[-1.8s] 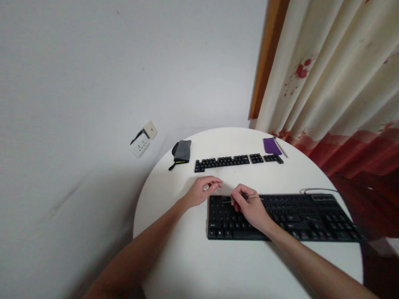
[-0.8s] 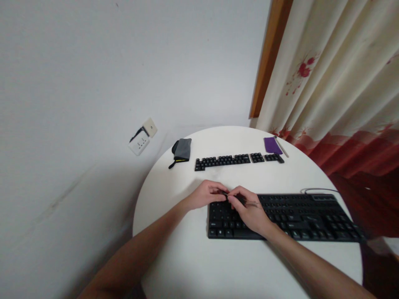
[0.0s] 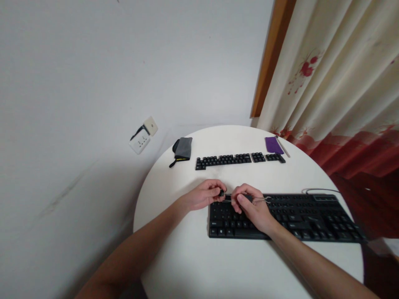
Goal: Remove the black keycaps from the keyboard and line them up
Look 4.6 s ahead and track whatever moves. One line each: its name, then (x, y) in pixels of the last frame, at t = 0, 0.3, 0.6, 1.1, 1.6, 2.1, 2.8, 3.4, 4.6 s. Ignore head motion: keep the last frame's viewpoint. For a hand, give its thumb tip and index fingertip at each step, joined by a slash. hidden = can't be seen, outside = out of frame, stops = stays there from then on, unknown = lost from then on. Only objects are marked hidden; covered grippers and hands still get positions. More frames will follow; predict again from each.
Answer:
wire keycap puller: (246, 197) (255, 190) (255, 190) (255, 190) (256, 190) (257, 190) (257, 190) (256, 191) (246, 201)
black keycap: (222, 193) (222, 183) (219, 177) (219, 181) (210, 175) (209, 173) (208, 169) stops
left hand: (221, 192)/(225, 191) (220, 182)/(223, 180) (217, 178)/(220, 174) (222, 184)/(221, 180) (211, 177)/(213, 174) (212, 175)/(212, 174) (209, 170)/(210, 165) (208, 170)/(207, 158) (214, 171)/(216, 164)
right hand: (238, 196)/(235, 199) (246, 185)/(245, 189) (247, 184)/(245, 189) (246, 183)/(244, 190) (248, 183)/(246, 191) (247, 184)/(246, 192) (248, 184)/(247, 192) (246, 185)/(245, 194) (234, 195)/(243, 209)

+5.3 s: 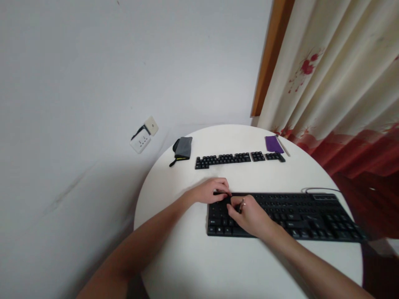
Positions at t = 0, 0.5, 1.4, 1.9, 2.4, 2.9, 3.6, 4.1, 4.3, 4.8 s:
wire keycap puller: (239, 207) (241, 205) (249, 191) (248, 193) (248, 193) (248, 193) (248, 193) (255, 189) (269, 181) (268, 180)
black keycap: hidden hidden (233, 192) (215, 169) (211, 167) stops
left hand: (227, 197)/(233, 199) (226, 196)/(232, 197) (233, 196)/(236, 192) (217, 171)/(217, 168) (212, 170)/(212, 163) (211, 169)/(209, 158) (210, 169)/(208, 158) (218, 175)/(219, 169) (236, 220)/(241, 188) (233, 234)/(242, 192)
right hand: (229, 207)/(235, 217) (233, 207)/(238, 213) (238, 184)/(240, 194) (238, 185)/(240, 196) (237, 186)/(238, 196) (237, 186)/(238, 197) (236, 187)/(238, 197) (243, 181)/(245, 192) (256, 172)/(256, 182) (255, 171)/(255, 182)

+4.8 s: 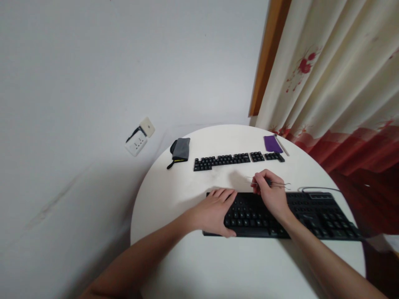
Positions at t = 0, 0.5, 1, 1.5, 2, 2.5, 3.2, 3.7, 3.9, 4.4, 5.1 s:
wire keycap puller: (269, 182) (243, 201) (234, 208) (238, 203) (247, 195) (248, 195) (248, 195) (250, 195) (251, 195) stops
black keyboard: (280, 215) (268, 211) stops
black keycap: hidden hidden hidden hidden (232, 199) (231, 195) (232, 194) (236, 194) (235, 193) (235, 192) (213, 170)
left hand: (234, 238)/(242, 194) (227, 227)/(237, 196) (225, 227)/(238, 198) (226, 227)/(236, 201) (233, 207)/(237, 198) (235, 201)/(235, 193) (233, 197)/(234, 191) (235, 195)/(233, 192) (234, 196)/(229, 191) (232, 193)/(233, 190) (217, 172)/(217, 170)
right hand: (255, 173)/(256, 184) (231, 198)/(238, 209) (224, 204)/(228, 214) (227, 199)/(229, 210) (237, 187)/(240, 200) (238, 187)/(238, 199) (238, 187)/(239, 199) (239, 186)/(240, 197) (240, 187)/(240, 197) (241, 183)/(241, 196) (242, 183)/(242, 195)

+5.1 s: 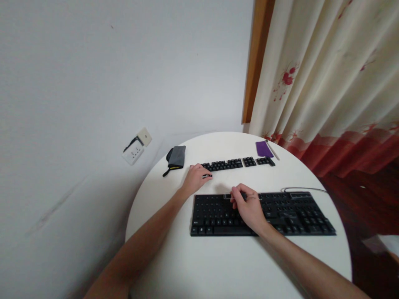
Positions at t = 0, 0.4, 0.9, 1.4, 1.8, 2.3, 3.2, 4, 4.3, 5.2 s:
wire keycap puller: (243, 196) (242, 197) (241, 197) (242, 196) (243, 196) (236, 202) (236, 206) (244, 194) (244, 194) (240, 195)
black keycap: hidden hidden hidden hidden hidden hidden hidden (218, 211) (221, 190) (227, 191)
left hand: (212, 178)/(211, 176) (211, 177)/(210, 171) (209, 176)/(209, 165) (209, 176)/(208, 165) (208, 176)/(208, 164) (222, 203)/(225, 205) (222, 204)/(225, 207) (219, 219)/(222, 215) (222, 191)/(226, 190) (227, 189)/(227, 188)
right hand: (233, 187)/(233, 200) (232, 189)/(232, 200) (231, 189)/(232, 201) (232, 189)/(232, 201) (232, 188)/(233, 199) (225, 199)/(229, 212) (227, 203)/(229, 212) (233, 187)/(236, 199) (238, 184)/(237, 196) (229, 195)/(228, 194)

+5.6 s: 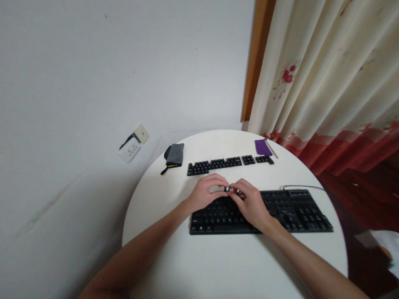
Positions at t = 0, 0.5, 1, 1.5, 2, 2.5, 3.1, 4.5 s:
wire keycap puller: (240, 194) (239, 192) (243, 188) (242, 190) (241, 190) (241, 190) (251, 185) (240, 203)
black keycap: (227, 189) (226, 191) (211, 166) (211, 173) stops
left hand: (228, 195)/(229, 188) (227, 195)/(230, 192) (215, 169)/(216, 166) (214, 175)/(213, 174) (211, 174)/(213, 165) (210, 173)/(212, 164) (221, 186)/(221, 189) (224, 203)/(228, 202)
right hand: (230, 192)/(227, 191) (234, 188)/(234, 198) (237, 185)/(238, 196) (236, 186)/(237, 197) (235, 187)/(237, 198) (235, 187)/(237, 199) (251, 175)/(241, 181) (232, 203)/(234, 208)

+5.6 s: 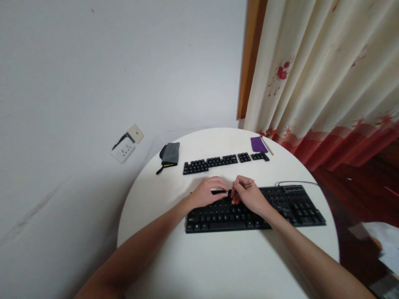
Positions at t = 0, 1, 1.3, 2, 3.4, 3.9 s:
wire keycap puller: (242, 189) (249, 180) (248, 181) (247, 182) (250, 182) (242, 191)
black keycap: (229, 194) (210, 167) (210, 169) (209, 169) hidden (210, 169)
left hand: (228, 195)/(229, 194) (213, 167)/(214, 165) (212, 171)/(213, 170) (211, 171)/(212, 163) (220, 178)/(219, 182) (223, 186)/(224, 186)
right hand: (232, 182)/(235, 190) (240, 174)/(242, 182) (240, 174)/(241, 183) (238, 175)/(240, 184) (239, 177)/(243, 189) (234, 191)/(239, 199)

